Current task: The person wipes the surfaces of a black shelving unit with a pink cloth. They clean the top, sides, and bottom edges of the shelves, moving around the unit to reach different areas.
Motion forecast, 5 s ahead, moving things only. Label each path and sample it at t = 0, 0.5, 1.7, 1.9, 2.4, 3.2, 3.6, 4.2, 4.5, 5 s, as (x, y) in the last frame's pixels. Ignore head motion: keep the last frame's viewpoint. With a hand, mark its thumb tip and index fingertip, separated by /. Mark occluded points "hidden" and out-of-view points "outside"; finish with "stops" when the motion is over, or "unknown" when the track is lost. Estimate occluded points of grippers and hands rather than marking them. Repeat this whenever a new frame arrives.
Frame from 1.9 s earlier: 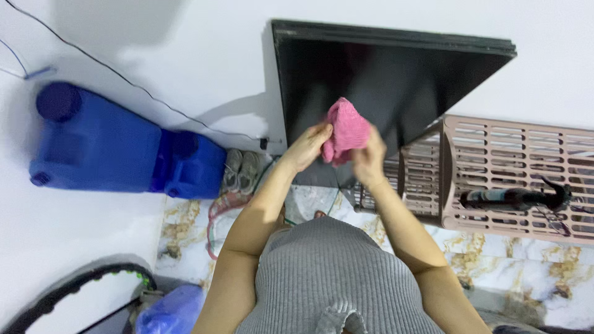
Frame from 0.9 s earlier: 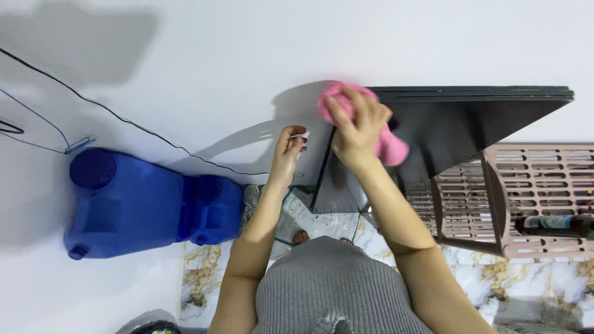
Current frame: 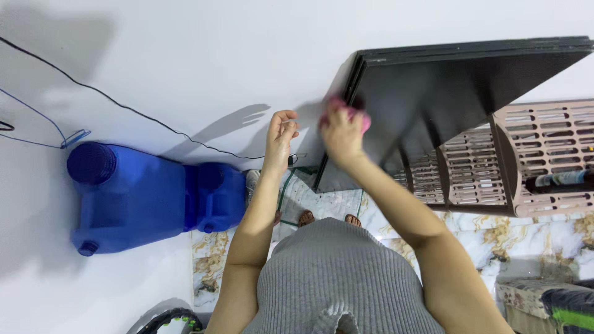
pink cloth: (347, 115) (359, 89) (472, 95) (513, 74) (448, 121) (382, 140) (516, 97) (560, 115) (501, 116) (484, 140)
black shelf panel: (427, 107) (427, 107) (404, 120) (404, 124) (414, 145) (417, 134) (381, 145) (403, 152) (407, 154) (418, 153)
left hand: (294, 121)/(295, 116) (292, 129)/(293, 123) (372, 110)/(356, 83) (381, 102)/(372, 93) (360, 127)/(359, 127) (341, 128)/(343, 117) (329, 128)/(319, 115) (513, 107)/(503, 99) (518, 110)/(505, 111) (524, 108)/(508, 110)
right hand: (329, 135)/(327, 123) (332, 114)/(338, 102) (466, 112)/(478, 98) (494, 90)/(519, 84) (411, 106)/(416, 93) (371, 122)/(382, 95) (552, 69)/(557, 65) outside (549, 105)/(555, 84) (517, 98)/(496, 99)

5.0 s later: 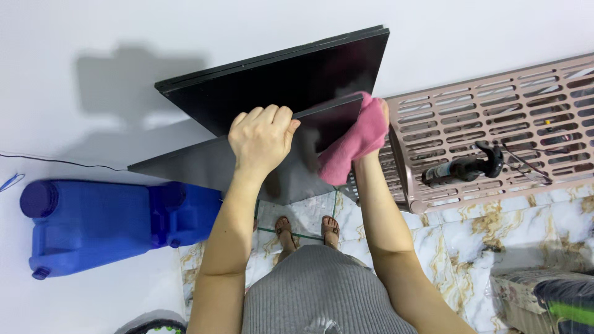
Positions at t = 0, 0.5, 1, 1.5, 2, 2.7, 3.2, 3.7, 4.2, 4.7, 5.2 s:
pink cloth: (357, 139) (328, 163) (356, 152) (341, 154) (315, 143) (322, 128) (299, 81) (213, 123) (168, 189) (156, 123) (186, 172)
black shelf panel: (278, 162) (280, 163) (283, 159) (282, 148) (276, 140) (272, 141) (277, 138) (276, 119) (276, 119) (283, 126) (288, 139)
left hand: (300, 118)/(283, 123) (302, 117)/(284, 123) (303, 112)/(284, 119) (296, 103)/(282, 104) (282, 94)/(275, 92) (281, 108)/(279, 89) (251, 116)/(239, 83) (150, 189)/(145, 180) (195, 190)/(166, 175) (157, 126)/(139, 103) (180, 166)/(172, 146)
right hand: (374, 94)/(363, 96) (348, 138)/(348, 129) (359, 147)/(374, 140) (336, 168)/(348, 142) (301, 160)/(288, 155) (300, 142)/(286, 135) (277, 104)/(273, 90) (210, 152)/(192, 145) (158, 200)/(149, 182) (147, 128)/(137, 112) (157, 147)/(137, 135)

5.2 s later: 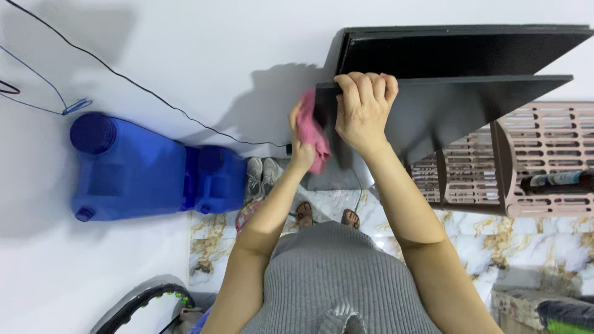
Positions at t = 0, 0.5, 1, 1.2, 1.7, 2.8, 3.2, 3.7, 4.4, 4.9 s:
pink cloth: (312, 132) (317, 149) (315, 170) (310, 172) (311, 180) (311, 190) (303, 175) (311, 185) (395, 189) (378, 172)
black shelf panel: (413, 119) (408, 122) (380, 115) (369, 123) (369, 135) (359, 154) (368, 132) (384, 108) (371, 121) (359, 133)
left hand: (308, 123)/(303, 102) (320, 145)/(308, 124) (317, 165)/(306, 151) (315, 168)/(305, 157) (316, 171)/(311, 161) (309, 187)/(304, 181) (308, 180)/(297, 172) (291, 170)/(296, 153) (315, 169)/(314, 159) (313, 168)/(313, 156)
right hand: (340, 95)/(338, 76) (352, 133)/(342, 122) (326, 177)/(321, 172) (315, 185)/(311, 180) (311, 169)/(311, 166) (310, 172)/(311, 171) (305, 173)/(307, 170) (308, 184)/(307, 179) (419, 194)/(423, 195) (377, 175)/(387, 171)

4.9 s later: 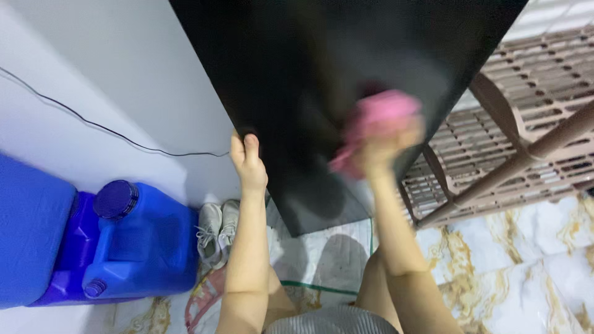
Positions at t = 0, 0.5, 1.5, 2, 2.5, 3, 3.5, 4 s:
pink cloth: (376, 125) (310, 171) (318, 191) (375, 205) (329, 225) (393, 183) (400, 71) outside
black shelf panel: (329, 97) (336, 105) (318, 134) (311, 143) (302, 148) (319, 140) (326, 58) outside
left hand: (250, 135)/(251, 120) (250, 153)/(249, 135) (254, 161)/(258, 164) (249, 171)/(253, 173) (252, 175)/(253, 172) (254, 166)/(263, 169) (252, 155)/(250, 139) outside
right hand: (377, 133)/(392, 117) (335, 168)/(341, 152) (321, 197)/(327, 185) (381, 194)/(399, 195) (338, 209)/(340, 207) (363, 190)/(386, 185) (366, 91)/(384, 73) outside

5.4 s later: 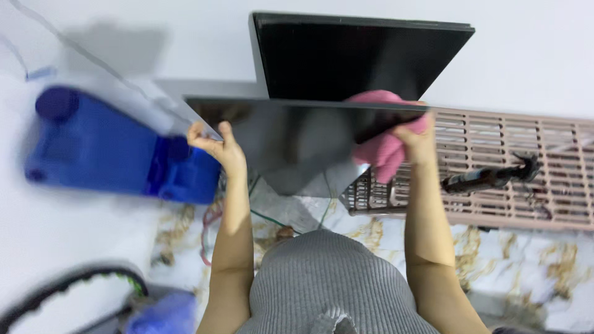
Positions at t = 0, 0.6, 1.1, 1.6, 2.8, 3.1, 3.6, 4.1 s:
pink cloth: (385, 139) (303, 185) (283, 204) (258, 210) outside outside outside outside
black shelf panel: (302, 139) (275, 182) (238, 200) (194, 224) outside outside outside outside
right hand: (392, 130)/(401, 106) (290, 189)/(291, 164) (278, 205)/(273, 190) (263, 222)/(252, 202) outside outside outside outside

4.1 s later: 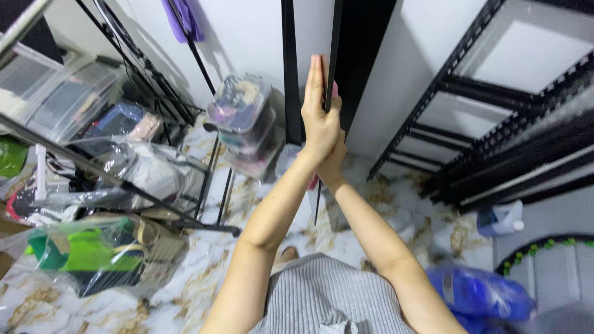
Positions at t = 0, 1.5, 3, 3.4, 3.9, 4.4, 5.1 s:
pink cloth: (332, 97) (331, 100) (348, 203) (309, 84) (254, 60) outside (322, 50)
black shelf panel: (329, 83) (326, 42) (330, 93) (295, 62) (247, 51) (257, 46) (238, 28)
left hand: (334, 94)/(318, 56) (330, 25)/(317, 9) (326, 82)/(314, 64) (315, 98)/(299, 81) (249, 101)/(253, 102) (219, 89)/(224, 100) (190, 50)/(197, 59)
right hand: (302, 146)/(327, 129) (321, 74)/(331, 64) (344, 185)/(350, 186) (318, 105)/(312, 93) (256, 107)/(246, 87) (195, 17)/outside (337, 22)/(343, 20)

